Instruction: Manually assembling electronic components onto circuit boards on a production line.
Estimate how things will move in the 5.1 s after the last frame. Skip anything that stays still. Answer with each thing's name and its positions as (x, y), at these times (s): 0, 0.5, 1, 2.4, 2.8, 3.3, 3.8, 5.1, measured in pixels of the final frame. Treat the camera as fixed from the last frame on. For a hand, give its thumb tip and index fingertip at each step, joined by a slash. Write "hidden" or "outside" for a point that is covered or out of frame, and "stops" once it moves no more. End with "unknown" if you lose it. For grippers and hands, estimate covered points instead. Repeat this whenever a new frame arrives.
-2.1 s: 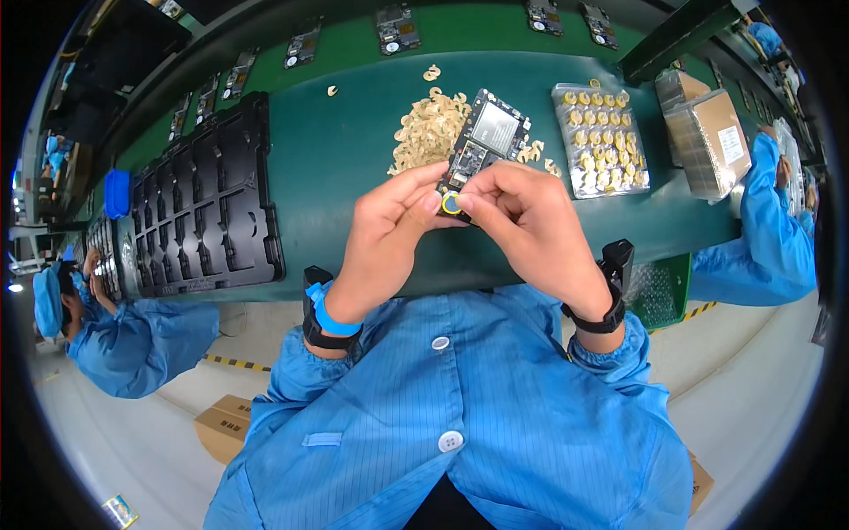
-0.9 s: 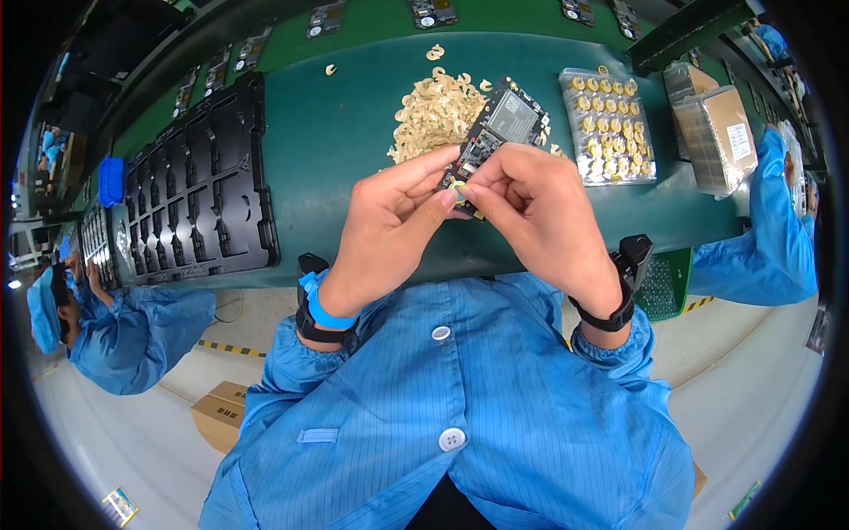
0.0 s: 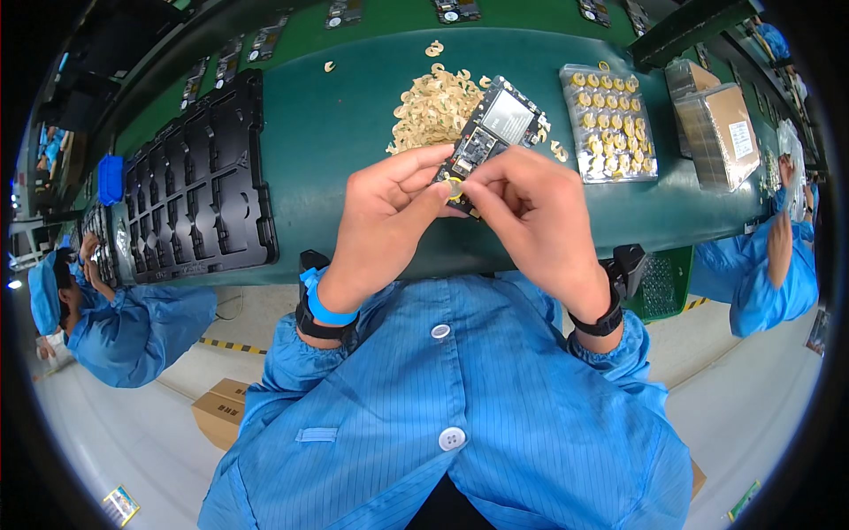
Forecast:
black circuit board with silver shield: (491, 139) (487, 124) outside (579, 2) (583, 6) (602, 9) (602, 9) (497, 110)
yellow-rimmed coin battery: (454, 189) (454, 177) (550, 20) (579, 26) (587, 28) (562, 51) (499, 114) (494, 142)
left hand: (446, 186)/(456, 146) (451, 167)/(448, 135) (427, 179)/(439, 162) unknown
right hand: (473, 196)/(492, 199) (496, 171)/(507, 194) (568, 4)/(569, 14) (572, 22)/(582, 27) (585, 26)/(594, 31) (596, 10)/(597, 3) (508, 117)/(508, 95) (496, 127)/(514, 98)

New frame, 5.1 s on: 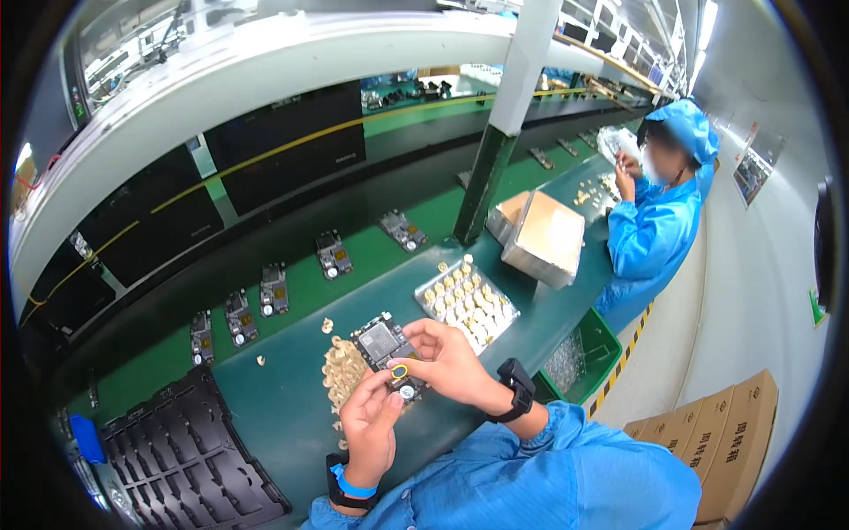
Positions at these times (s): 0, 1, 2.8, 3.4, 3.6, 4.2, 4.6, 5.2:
black circuit board with silver shield: (390, 356) (432, 398) (415, 376) (411, 379) stops
yellow-rimmed coin battery: (399, 372) (451, 379) (408, 406) (403, 407) stops
left hand: (397, 396)/(392, 371) (420, 401)/(414, 376) (406, 413)/(401, 391) (398, 407)/(394, 388) (395, 406)/(391, 387) unknown
right hand: (395, 363)/(397, 336) (456, 377)/(452, 368) (421, 404)/(421, 399) (421, 405)/(417, 395) (422, 406)/(416, 395) (423, 410)/(413, 398) (422, 411)/(415, 401) (428, 408)/(417, 399)

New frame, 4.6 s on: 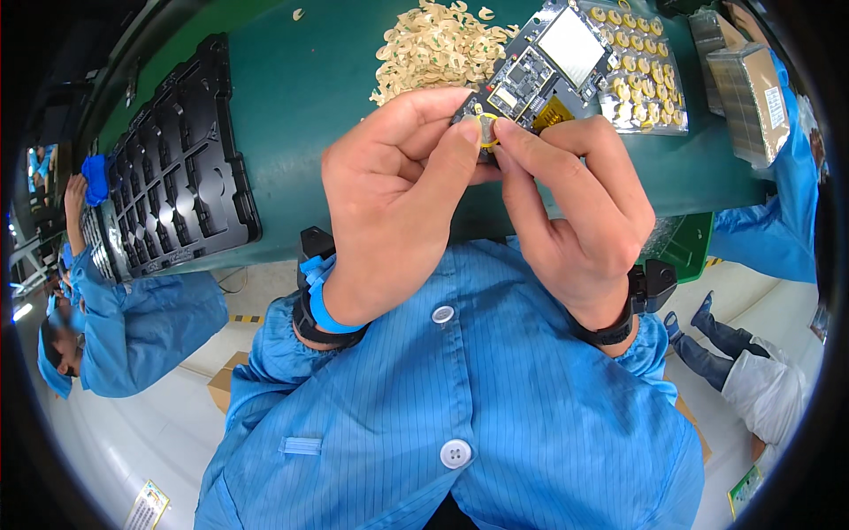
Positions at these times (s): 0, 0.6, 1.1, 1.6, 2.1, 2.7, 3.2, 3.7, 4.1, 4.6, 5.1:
black circuit board with silver shield: (533, 79) (528, 72) (536, 50) outside outside stops
yellow-rimmed coin battery: (486, 130) (478, 124) (464, 113) outside outside stops
black circuit board with silver shield: hidden hidden hidden outside outside outside (514, 47) (425, 45) (331, 101) (235, 125) (305, 156)
left hand: (466, 123)/(475, 90) (466, 125)/(470, 87) (450, 113)/(455, 81) (354, 99)/(357, 68) (346, 125)/(358, 100) (458, 121)/(469, 103) (448, 116)/(447, 77) (427, 124)/(438, 122) (488, 98)/(482, 101) (438, 97)/(440, 95) (473, 117)/(466, 120)
right hand: (509, 160)/(514, 132) (523, 159)/(519, 129) (514, 139)/(547, 153) outside outside outside (628, 96)/(639, 84) (625, 78)/(633, 80) (604, 55)/(596, 55) (476, 102)/(473, 102) (495, 108)/(486, 100)

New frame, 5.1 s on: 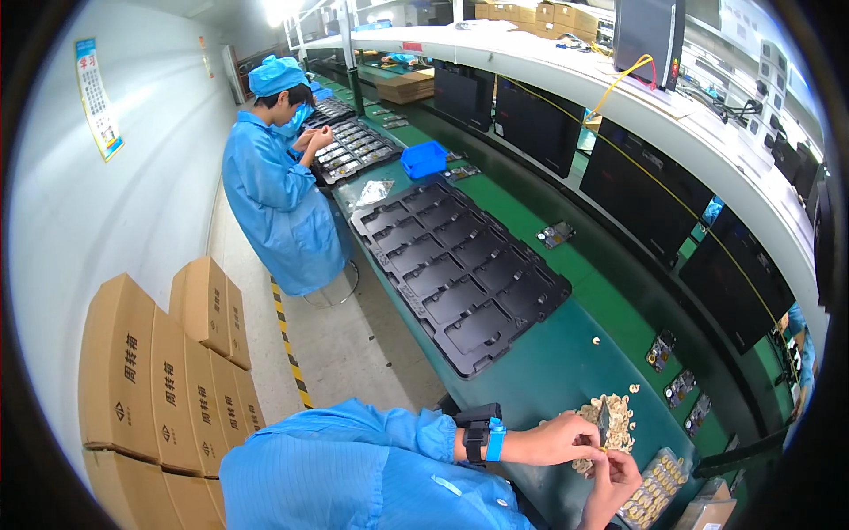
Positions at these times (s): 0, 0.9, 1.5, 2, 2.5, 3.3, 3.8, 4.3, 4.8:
black circuit board with silver shield: (605, 424) (624, 422) (621, 419) (617, 415) (616, 428) (623, 422) (634, 424) stops
yellow-rimmed coin battery: (604, 450) (582, 452) (581, 441) (581, 424) (593, 436) (595, 446) (582, 435) stops
left hand: (597, 454)/(590, 452) (588, 446)/(590, 442) (585, 438)/(588, 438) (592, 419)/(592, 424) (593, 426)/(592, 437) (591, 428)/(608, 411) (596, 423)/(606, 419) (592, 430)/(606, 418) (592, 432)/(605, 418)
right hand: (602, 458)/(604, 453) (595, 461)/(600, 456) (589, 451)/(594, 449) (629, 447)/(631, 443) (607, 444)/(615, 440) (614, 448)/(612, 445) (600, 440)/(597, 443) stops

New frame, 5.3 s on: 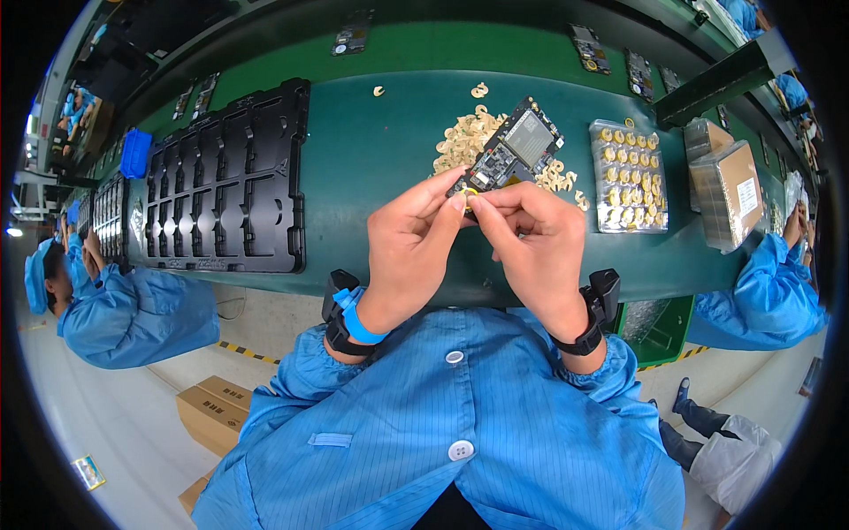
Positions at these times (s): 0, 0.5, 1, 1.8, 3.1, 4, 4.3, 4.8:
black circuit board with silver shield: (509, 152) (508, 156) (504, 157) (484, 142) (616, 49) stops
yellow-rimmed coin battery: (468, 197) (469, 198) (465, 200) (442, 179) (612, 60) stops
yellow-rimmed coin battery: hidden hidden hidden hidden hidden (616, 187) (537, 213) (516, 220)
left hand: (461, 199)/(464, 166) (461, 195)/(466, 167) (459, 196)/(462, 166) (447, 183)/(448, 157) (433, 199)/(444, 180) (485, 222)/(495, 210) (522, 217)/(528, 200) (506, 218)/(513, 204)
right hand: (480, 204)/(484, 206) (487, 205)/(486, 199) (482, 210)/(477, 194) (487, 190)/(506, 207) (585, 55)/(591, 52) (613, 197)/(615, 187) (548, 219)/(544, 210) (527, 231)/(528, 221)

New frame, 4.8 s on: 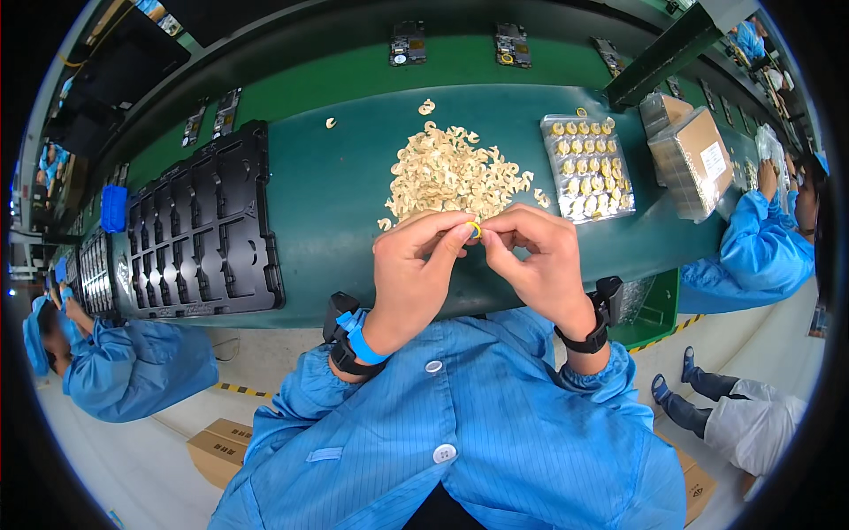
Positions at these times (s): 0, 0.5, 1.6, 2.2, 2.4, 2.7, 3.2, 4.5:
black circuit board with silver shield: (407, 44) (407, 44) (407, 44) (456, 32) (456, 28) (430, 33) (461, 143) (449, 163)
yellow-rimmed coin battery: (474, 229) (465, 220) (459, 221) (479, 21) (475, 20) (469, 17) (519, 159) (437, 214)
left hand: (464, 229)/(469, 214) (456, 222)/(466, 212) (450, 221)/(456, 221) (420, 223)/(418, 191) (403, 223)/(404, 195) (407, 216)/(413, 196) (448, 205)/(456, 186) (423, 222)/(429, 184)
right hand: (486, 238)/(485, 228) (488, 229)/(489, 228) (476, 229)/(474, 213) (454, 45)/(477, 30) (452, 46)/(476, 22) (447, 54)/(481, 24) (474, 190)/(522, 155) (451, 216)/(458, 211)

